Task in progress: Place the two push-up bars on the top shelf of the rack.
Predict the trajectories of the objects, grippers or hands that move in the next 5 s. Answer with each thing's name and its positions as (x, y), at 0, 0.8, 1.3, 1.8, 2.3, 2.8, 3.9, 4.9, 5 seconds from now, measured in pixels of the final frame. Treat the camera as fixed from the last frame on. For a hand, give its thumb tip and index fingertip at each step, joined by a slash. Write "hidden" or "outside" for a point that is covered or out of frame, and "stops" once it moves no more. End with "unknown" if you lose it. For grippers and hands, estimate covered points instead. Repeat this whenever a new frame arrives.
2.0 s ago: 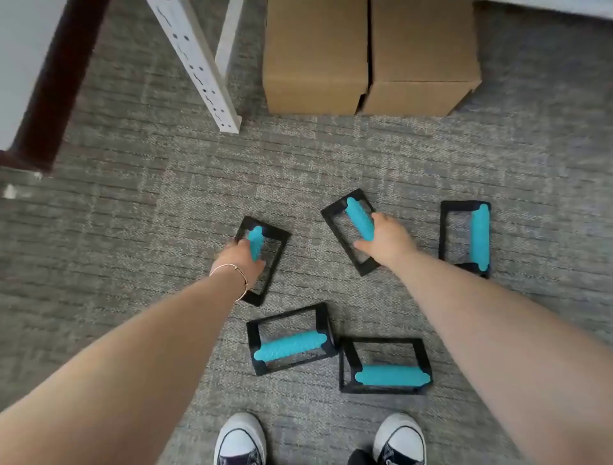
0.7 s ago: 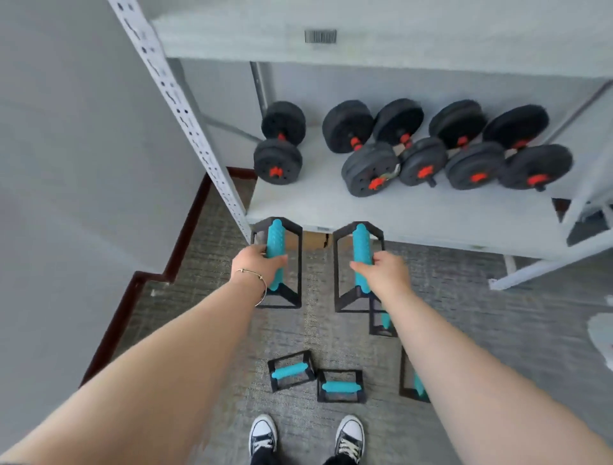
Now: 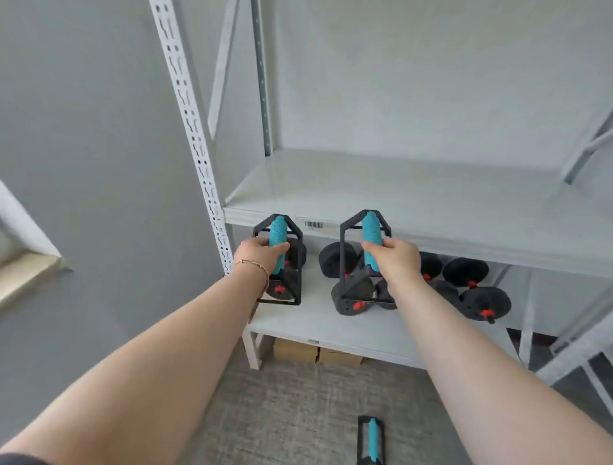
black push-up bar with teal grip: (279, 257) (287, 163) (292, 177) (290, 173) stops
black push-up bar with teal grip: (368, 255) (349, 173) (347, 184) (343, 180) stops
black push-up bar with teal grip: outside outside outside outside outside outside outside (320, 389) (337, 364)
black push-up bar with teal grip: outside outside outside outside outside outside outside (386, 427) (410, 400)
left hand: (289, 240)/(279, 244) (291, 144)/(285, 149) (296, 159)/(289, 165) (289, 163)/(282, 157) (290, 255)/(283, 236) (279, 380)/(274, 353) outside (334, 374)/(323, 372) (356, 346)/(340, 350)
right hand: (361, 240)/(368, 247) (335, 154)/(343, 159) (336, 166)/(341, 171) (335, 170)/(349, 165) (331, 259)/(342, 236) (319, 385)/(333, 360) outside (383, 401)/(393, 416) (409, 369)/(418, 387)

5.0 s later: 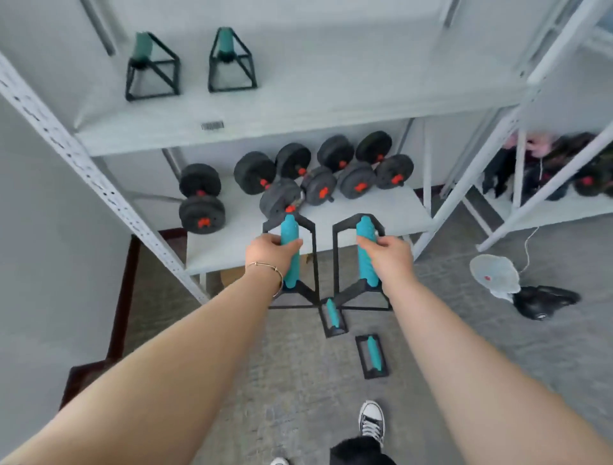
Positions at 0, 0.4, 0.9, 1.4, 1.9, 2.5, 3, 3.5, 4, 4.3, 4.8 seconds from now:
black push-up bar with teal grip: (291, 259) (347, 153) (346, 42) (307, 38) (304, 50) stops
black push-up bar with teal grip: (364, 261) (427, 153) (421, 48) (364, 38) (355, 47) stops
black push-up bar with teal grip: (332, 315) (332, 315) (332, 315) (332, 315) (332, 315) (332, 315) (332, 315) (332, 315) (332, 312) (332, 314) (348, 302)
black push-up bar with teal grip: (373, 355) (373, 355) (373, 355) (373, 355) (373, 355) (373, 355) (373, 355) (373, 355) (371, 352) (372, 351) (393, 308)
left hand: (303, 236)/(289, 246) (340, 127)/(331, 146) (339, 19)/(329, 43) (312, 21)/(304, 36) (303, 25)/(293, 39) (366, 97)/(350, 81) (366, 242)/(351, 232) (339, 310)/(325, 301) (338, 315)/(328, 314) (340, 316)/(330, 312) (357, 305)/(344, 294)
right hand: (356, 236)/(367, 248) (406, 131)/(409, 144) (403, 32)/(408, 43) (356, 26)/(361, 30) (353, 26)/(359, 38) (403, 86)/(408, 66) (408, 241)/(410, 227) (383, 328)/(389, 319) (371, 354)/(376, 352) (372, 352)/(375, 352) (395, 302)/(396, 304)

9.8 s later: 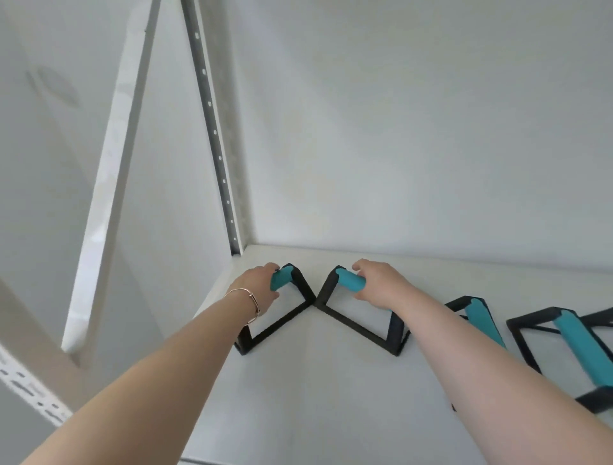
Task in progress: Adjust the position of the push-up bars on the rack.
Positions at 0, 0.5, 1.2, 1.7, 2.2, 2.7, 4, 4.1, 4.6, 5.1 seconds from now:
black push-up bar with teal grip: (273, 303) (278, 292) (285, 260) (289, 257) stops
black push-up bar with teal grip: (364, 305) (369, 300) (366, 266) (366, 262) stops
black push-up bar with teal grip: (479, 340) (479, 340) (479, 340) (479, 340) (479, 340) (479, 340) (479, 340) (479, 340) (482, 354) (421, 337)
black push-up bar with teal grip: (571, 362) (571, 362) (571, 362) (571, 362) (571, 362) (571, 362) (571, 362) (571, 362) (566, 366) (533, 346)
left hand: (276, 289)/(276, 267) (286, 281)/(291, 267) (293, 252)/(299, 241) (297, 248)/(302, 236) (297, 247)/(303, 235) (298, 244)/(299, 234) (517, 320)/(475, 289) (525, 330)/(480, 297) (506, 344)/(479, 337) (439, 327)/(430, 308)
right hand: (358, 293)/(354, 267) (358, 290)/(360, 275) (358, 257)/(357, 246) (359, 253)/(358, 240) (359, 252)/(357, 240) (358, 250)/(360, 236) (556, 318)/(581, 287) (560, 325)/(586, 296) (565, 345)/(584, 339) (543, 334)/(547, 322)

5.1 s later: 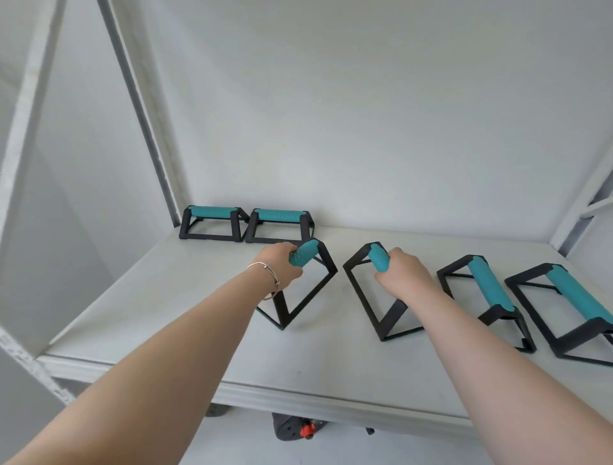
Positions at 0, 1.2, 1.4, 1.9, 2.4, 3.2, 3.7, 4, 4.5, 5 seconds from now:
black push-up bar with teal grip: (292, 279) (189, 258) (191, 259) (196, 252) (198, 251) (198, 250) (197, 250) (198, 251) (198, 251) (194, 248)
black push-up bar with teal grip: (385, 287) (283, 265) (281, 264) (281, 258) (280, 256) (275, 255) stops
left hand: (300, 267)/(300, 256) (186, 248)/(201, 235) (193, 245)/(202, 235) (198, 238)/(205, 229) (200, 236)/(208, 229) (201, 235)/(209, 228) (201, 235)/(209, 228) (202, 235)/(210, 228) (202, 235)/(210, 229) (202, 235)/(204, 230)
right hand: (384, 274)/(392, 265) (265, 254)/(263, 240) (259, 249)/(263, 239) (261, 243)/(263, 234) (261, 242)/(263, 233) (257, 240)/(260, 232) (260, 242)/(261, 234) (259, 241)/(262, 233) (259, 241)/(262, 234) (259, 239)/(266, 228)

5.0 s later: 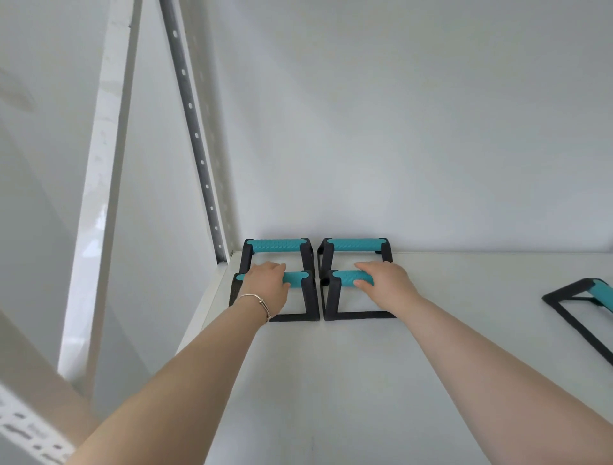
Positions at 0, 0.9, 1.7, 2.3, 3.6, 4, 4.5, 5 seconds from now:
black push-up bar with teal grip: (587, 312) (587, 312) (547, 321) (509, 315) (286, 339) (262, 342) (262, 341) (264, 338)
black push-up bar with teal grip: hidden outside outside outside (430, 366) (399, 357) (393, 354) (390, 355)
left hand: (287, 278)/(284, 271) (481, 280)/(448, 256) outside/(602, 293) (609, 308)/(577, 292) (324, 343)/(316, 324) (287, 341)/(290, 323) (285, 336)/(292, 315) (286, 332)/(295, 314)
right hand: (357, 278)/(356, 263) (532, 273)/(548, 246) outside outside (416, 344)/(396, 322) (386, 339)/(366, 319) (365, 332)/(358, 314) (361, 330)/(355, 315)

